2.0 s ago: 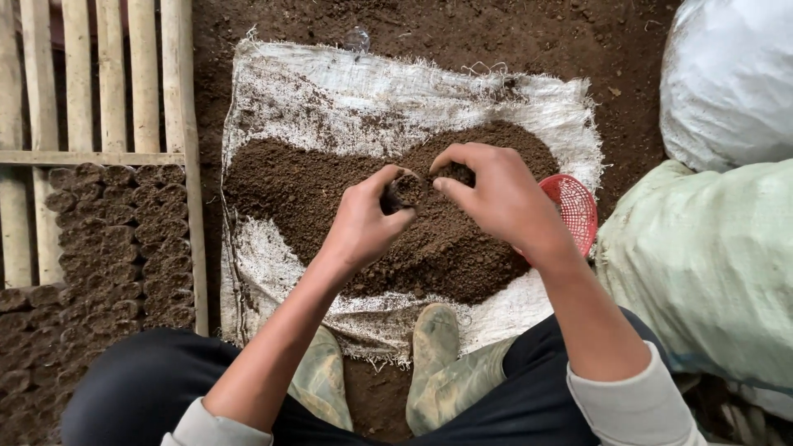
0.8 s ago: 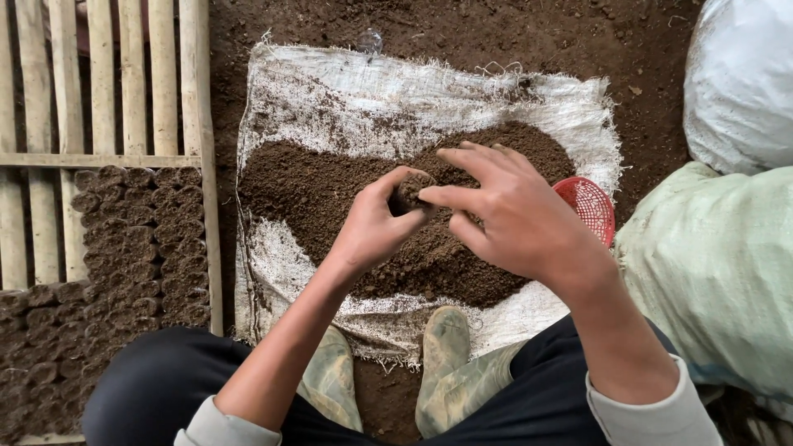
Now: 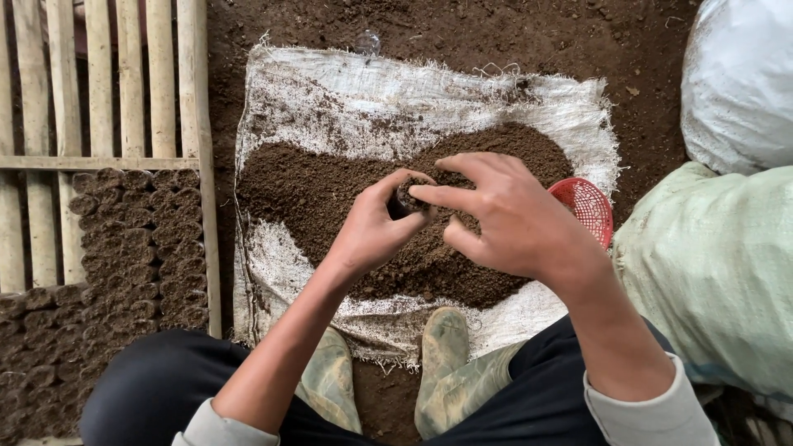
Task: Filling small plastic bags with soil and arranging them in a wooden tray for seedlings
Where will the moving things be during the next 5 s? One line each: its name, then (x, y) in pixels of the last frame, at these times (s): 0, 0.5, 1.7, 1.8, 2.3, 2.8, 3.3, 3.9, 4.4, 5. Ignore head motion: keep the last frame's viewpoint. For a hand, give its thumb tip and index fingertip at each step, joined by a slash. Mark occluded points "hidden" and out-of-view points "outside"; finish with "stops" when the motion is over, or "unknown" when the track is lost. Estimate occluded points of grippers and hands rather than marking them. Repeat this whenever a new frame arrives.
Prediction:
left hand: (427, 215)/(432, 186) (438, 213)/(433, 179) (432, 217)/(434, 196) (431, 218)/(434, 196) (440, 219)/(435, 192) (437, 221)/(436, 195) (435, 226)/(438, 200) (429, 229)/(433, 194) (409, 212)/(414, 176) (413, 206)/(416, 178)
right hand: (458, 222)/(418, 188) (465, 213)/(412, 166) (468, 215)/(419, 195) (460, 218)/(417, 196) (471, 203)/(430, 183) (463, 206)/(423, 188) (457, 217)/(415, 207) (432, 191)/(430, 197) (426, 165)/(417, 174) (404, 221)/(408, 216)

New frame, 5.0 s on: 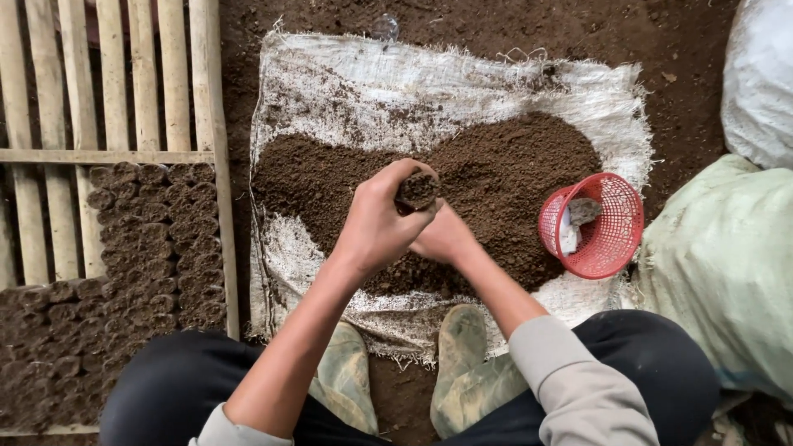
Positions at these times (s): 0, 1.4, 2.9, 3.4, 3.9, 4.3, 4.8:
small soil-filled plastic bag: (418, 190) (428, 208) (421, 198) stops
left hand: (432, 207)/(436, 178) (445, 225)/(449, 205) (437, 211)/(444, 184) (444, 214)/(446, 189) (432, 220)/(452, 187) (443, 217)/(447, 184) (443, 215)/(446, 187)
right hand: (421, 219)/(425, 214) (449, 207)/(433, 192) (456, 227)/(420, 188) (465, 192)/(441, 161) (447, 195)/(442, 186) (476, 182)/(462, 173) (475, 211)/(440, 203)

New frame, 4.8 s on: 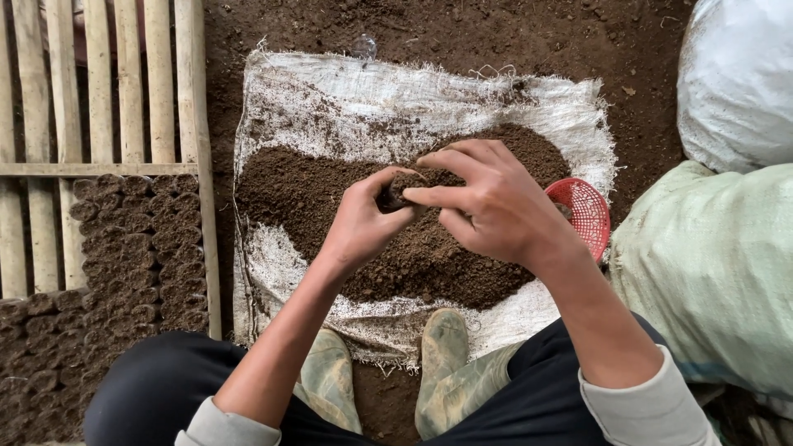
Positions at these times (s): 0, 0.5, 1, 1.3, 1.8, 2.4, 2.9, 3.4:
left hand: (419, 209)/(422, 183) (417, 213)/(421, 181) (411, 218)/(421, 185) (422, 224)/(422, 197) (426, 222)/(420, 181) (410, 200)/(413, 161) (416, 198)/(417, 166) (410, 196)/(413, 172)
right hand: (447, 202)/(414, 196) (444, 194)/(402, 176) (431, 186)/(426, 179) (427, 184)/(423, 183) (427, 175)/(434, 182) (430, 172)/(429, 181) (442, 195)/(393, 167) (441, 203)/(394, 178)

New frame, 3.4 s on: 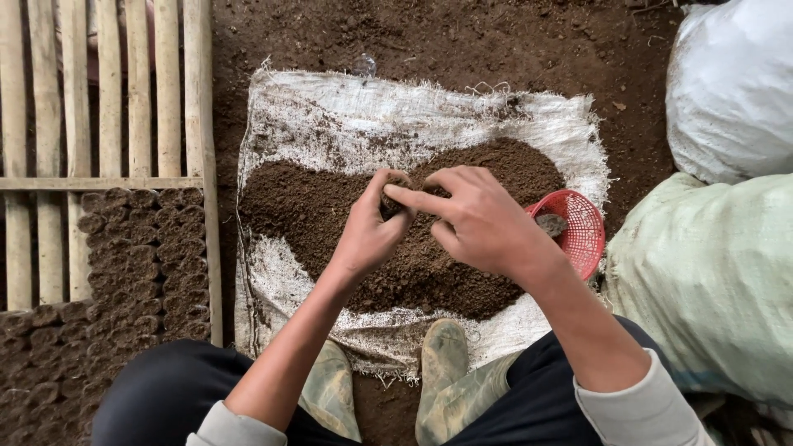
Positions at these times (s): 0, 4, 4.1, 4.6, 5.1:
left hand: (411, 207)/(413, 183) (100, 218)/(90, 223) (148, 214)/(148, 208) (481, 318)/(485, 251) (502, 325)/(499, 289)

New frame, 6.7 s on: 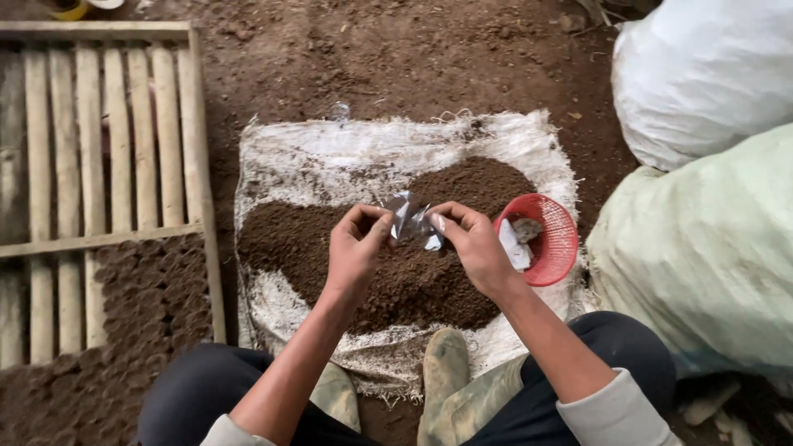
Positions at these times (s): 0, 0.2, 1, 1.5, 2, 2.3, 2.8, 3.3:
small clear plastic bag: hidden hidden (526, 224) (509, 210) (412, 218) (387, 216) (383, 240) (391, 233)
left hand: (391, 218)/(392, 218) (377, 221)/(380, 227) (462, 232)/(460, 231) (454, 230)/(452, 230) (407, 224)/(407, 226) (392, 226)/(392, 227) (382, 226)/(383, 227) (383, 226)/(383, 230)
right hand: (432, 216)/(425, 217) (425, 210)/(420, 210) (530, 229)/(529, 231) (513, 214)/(507, 209) (418, 200)/(405, 186) (399, 211)/(392, 216) (381, 221)/(375, 225) (394, 213)/(388, 217)

